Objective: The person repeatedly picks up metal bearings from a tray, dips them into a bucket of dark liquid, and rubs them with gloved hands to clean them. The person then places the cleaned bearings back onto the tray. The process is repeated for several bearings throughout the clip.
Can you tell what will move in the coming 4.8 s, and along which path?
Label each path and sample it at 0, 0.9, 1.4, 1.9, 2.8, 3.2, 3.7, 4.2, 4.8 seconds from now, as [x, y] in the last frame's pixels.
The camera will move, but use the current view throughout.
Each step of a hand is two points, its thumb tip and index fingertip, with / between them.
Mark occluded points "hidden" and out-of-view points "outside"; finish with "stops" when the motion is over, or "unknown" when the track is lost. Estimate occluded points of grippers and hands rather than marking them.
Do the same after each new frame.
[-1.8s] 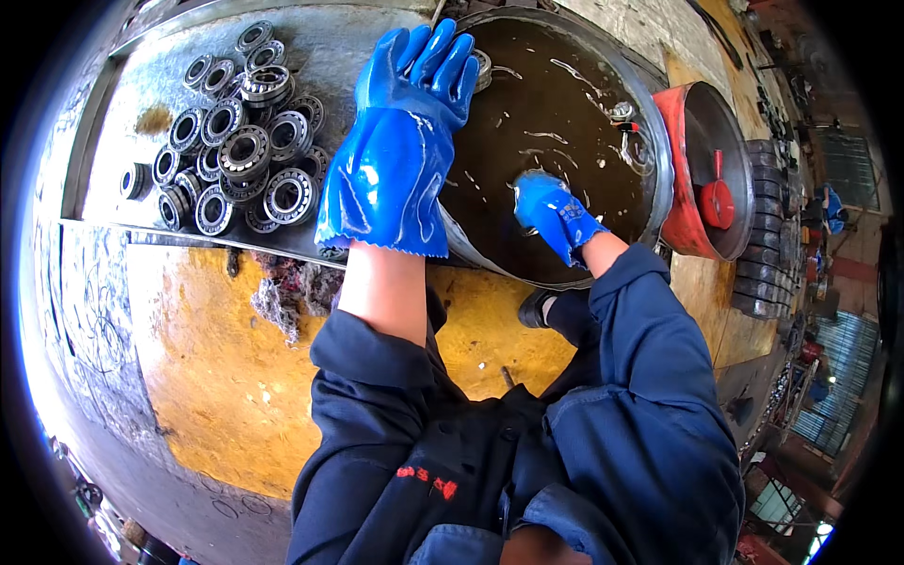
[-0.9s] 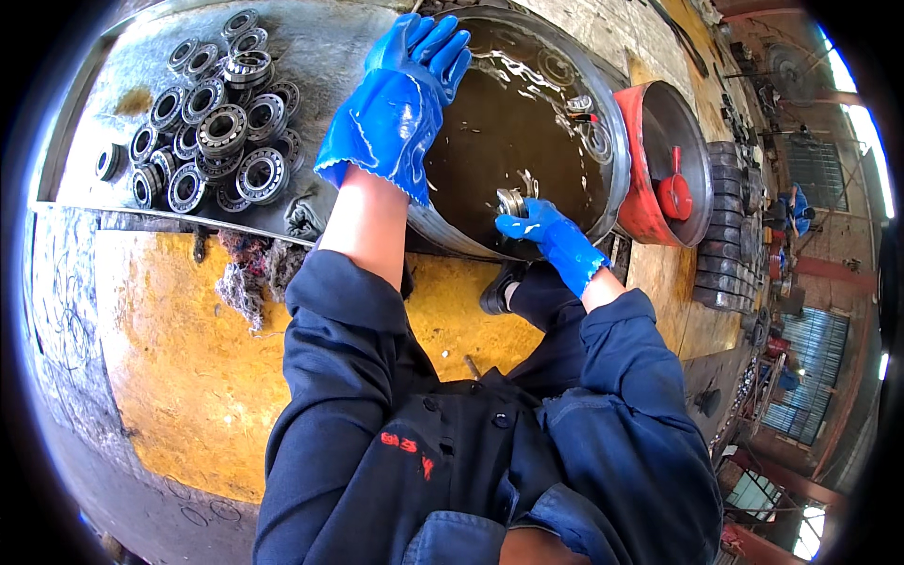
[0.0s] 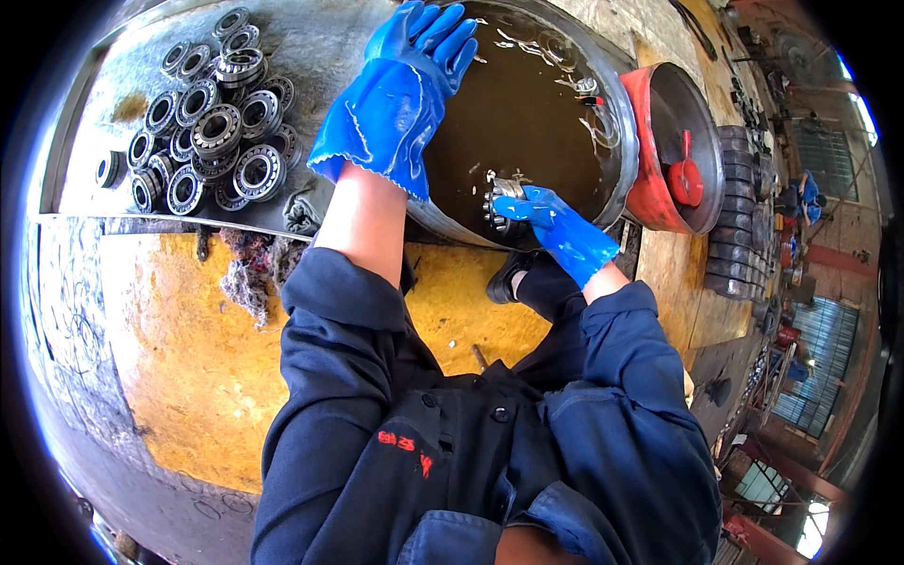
left hand: [400, 26]/[428, 3] [403, 42]/[434, 3] [415, 23]/[445, 14] [517, 142]/[505, 133] [481, 157]/[473, 136] [471, 156]/[458, 131] [466, 158]/[456, 135] [474, 158]/[467, 133] [472, 160]/[465, 135]
right hand: [505, 211]/[505, 210] [510, 210]/[510, 210] [501, 207]/[513, 204] [502, 196]/[503, 189] [502, 166]/[502, 162] [496, 189]/[500, 186] [501, 199]/[500, 190] [501, 194]/[505, 187] [496, 191]/[508, 187]

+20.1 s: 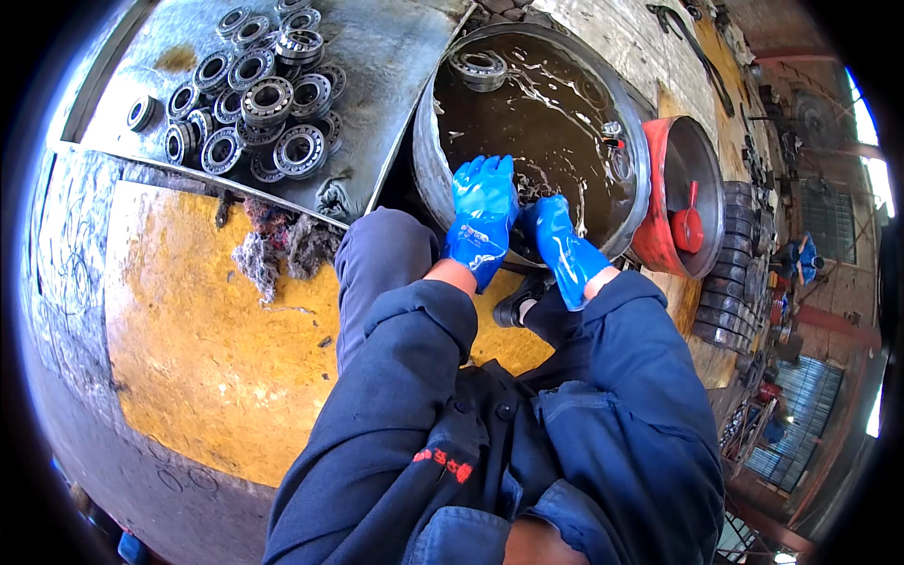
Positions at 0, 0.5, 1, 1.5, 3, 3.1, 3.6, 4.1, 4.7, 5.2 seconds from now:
steel roller bearing: [524, 223] [514, 223] [548, 193] [561, 168] [547, 190] [545, 190] [553, 192] [567, 181] [543, 189] [563, 183]
left hand: [503, 179]/[504, 156] [500, 175]/[502, 156] [483, 174]/[486, 156] [461, 176]/[462, 158] [538, 163]/[523, 150] [536, 163]/[522, 150] [488, 185]/[481, 158] [555, 149]/[546, 145] [523, 167]/[515, 150] [557, 144]/[545, 154]
right hand: [520, 213]/[524, 212] [518, 214]/[520, 210] [568, 204]/[562, 210] [580, 184]/[569, 180] [572, 202]/[560, 196] [568, 202]/[556, 195] [570, 204]/[557, 204] [581, 195]/[570, 189] [568, 201]/[555, 194] [580, 199]/[567, 193]

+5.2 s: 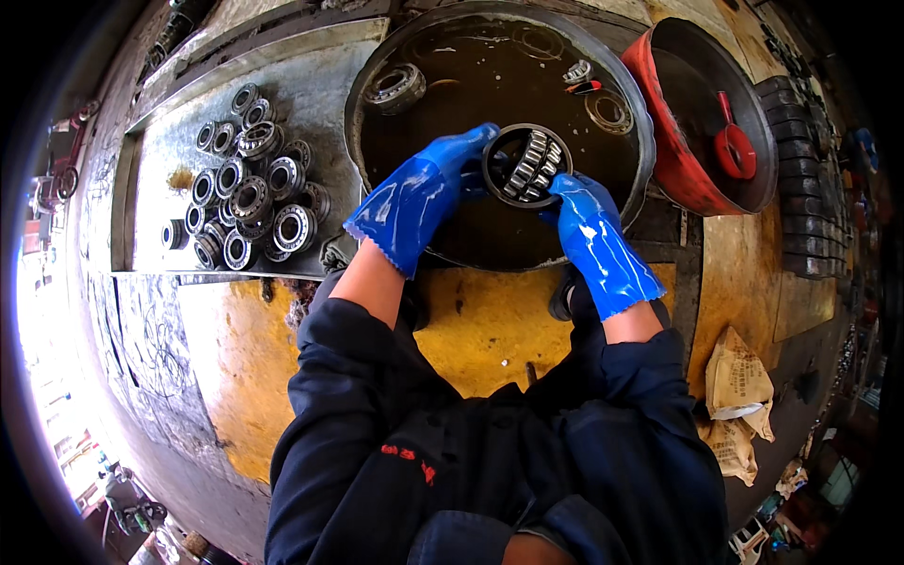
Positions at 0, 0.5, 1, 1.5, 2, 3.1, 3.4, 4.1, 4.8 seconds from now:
steel roller bearing: [527, 165] [513, 148] [509, 138] [514, 138] [529, 148] [515, 172] [520, 178] [460, 174] [251, 164]
left hand: [490, 128]/[496, 141] [499, 151]/[504, 138] [493, 146]/[483, 120] [493, 143]/[482, 120] [493, 114]/[511, 134] [503, 126]/[515, 147] [514, 138]/[521, 151] [457, 182]/[460, 158] [353, 96]/[368, 85]
right hand: [554, 176]/[543, 173] [589, 127]/[562, 131] [579, 134]/[559, 127] [566, 150]/[555, 133] [563, 159]/[555, 141] [562, 156]/[547, 162] [558, 152]/[545, 160] [528, 153]/[513, 161] [518, 178]/[530, 172]

